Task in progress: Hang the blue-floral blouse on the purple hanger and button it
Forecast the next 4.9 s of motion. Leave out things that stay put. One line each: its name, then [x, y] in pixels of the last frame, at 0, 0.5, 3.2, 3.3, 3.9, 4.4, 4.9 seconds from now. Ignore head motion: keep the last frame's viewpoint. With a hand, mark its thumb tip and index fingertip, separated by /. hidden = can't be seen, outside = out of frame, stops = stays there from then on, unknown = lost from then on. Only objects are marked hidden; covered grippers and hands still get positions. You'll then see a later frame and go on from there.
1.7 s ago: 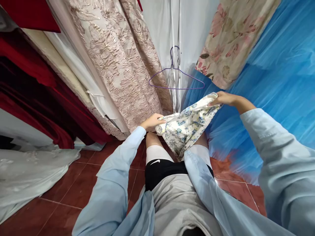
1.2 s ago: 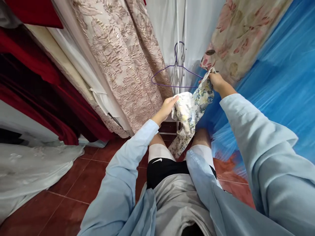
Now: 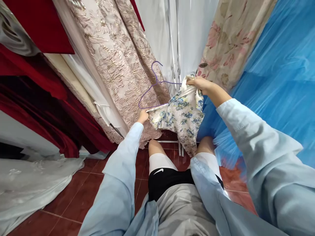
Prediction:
blue-floral white blouse: [182, 117] [178, 123] [173, 119] [174, 121] [177, 122] [178, 122] [178, 118]
purple wire hanger: [161, 90] [169, 99] [187, 94] [184, 95] stops
left hand: [150, 114]/[150, 111] [146, 111]/[146, 109] [173, 135]/[171, 128] [174, 135]/[172, 130] [177, 137]/[176, 134] [178, 138]/[178, 135] [176, 140]/[177, 139]
right hand: [183, 83]/[185, 83] [190, 101]/[191, 101] [177, 93]/[182, 92] [182, 107]/[185, 101] [202, 105]/[203, 108] [188, 92]/[187, 91] [178, 128]/[180, 123]

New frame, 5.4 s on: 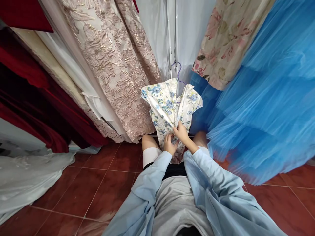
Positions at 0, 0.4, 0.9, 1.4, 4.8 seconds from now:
blue-floral white blouse: [172, 113] [174, 113] [176, 114] [177, 117] [170, 129]
left hand: [177, 142]/[174, 139] [176, 144]/[174, 146] [177, 145]/[175, 148] [178, 146]/[176, 149] [175, 108]/[177, 103]
right hand: [174, 128]/[177, 127] [174, 140]/[176, 140] [175, 142]/[176, 145] [177, 95]/[177, 98] [168, 109]/[165, 104]

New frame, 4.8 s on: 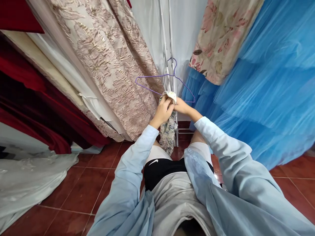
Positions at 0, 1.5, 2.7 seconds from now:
blue-floral white blouse: [168, 126] [161, 127] [160, 118]
purple wire hanger: [167, 84] [167, 84] [177, 85]
left hand: [173, 104]/[174, 99] [136, 106]/[137, 106] [155, 82]/[149, 80]
right hand: [166, 106]/[163, 101] [175, 105]/[174, 107] [172, 104]/[169, 107]

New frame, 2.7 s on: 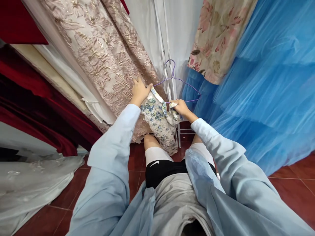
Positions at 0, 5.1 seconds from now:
blue-floral white blouse: [160, 120] [170, 111]
purple wire hanger: [173, 87] [166, 79]
left hand: [153, 84]/[148, 82] [146, 105]/[153, 105]
right hand: [170, 105]/[169, 109] [197, 68]/[196, 79]

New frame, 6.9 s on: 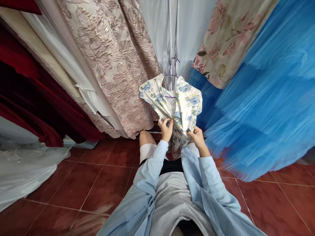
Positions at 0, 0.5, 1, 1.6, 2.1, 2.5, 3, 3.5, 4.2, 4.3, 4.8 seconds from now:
blue-floral white blouse: [175, 113] [175, 113] [172, 111] [170, 112] [168, 113] [170, 110] stops
left hand: [172, 121]/[171, 121] [166, 124]/[169, 125] [166, 127]/[167, 129] [162, 129]/[163, 132] [158, 131]/[158, 133] [169, 130]/[171, 129] [170, 130]/[169, 134] [174, 132]/[173, 135] [174, 86]/[174, 87] [173, 85]/[173, 86] [168, 83]/[167, 84]
right hand: [187, 133]/[186, 129] [189, 128]/[194, 120] [167, 124]/[168, 128] [172, 120]/[174, 121] [171, 122]/[171, 125] [170, 129]/[172, 130] [172, 101]/[173, 101] [175, 82]/[175, 82] [176, 89]/[177, 89] [174, 89]/[175, 89] [171, 86]/[172, 88]

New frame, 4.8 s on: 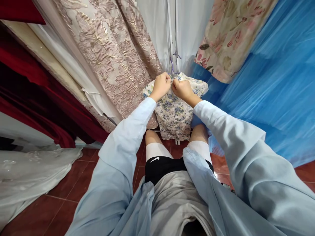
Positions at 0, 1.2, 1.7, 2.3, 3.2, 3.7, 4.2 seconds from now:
blue-floral white blouse: [174, 108] [169, 114] [178, 109] [179, 139] [179, 117] [175, 109] [178, 111]
purple wire hanger: [174, 75] [174, 75] [174, 75] [174, 75] [174, 75] [165, 72] [165, 76]
right hand: [173, 84]/[174, 85] [167, 116]/[167, 110] [174, 118]/[171, 116] [179, 138]/[178, 137] [196, 79]/[198, 84] [184, 71]/[190, 77] [183, 74]/[188, 80]

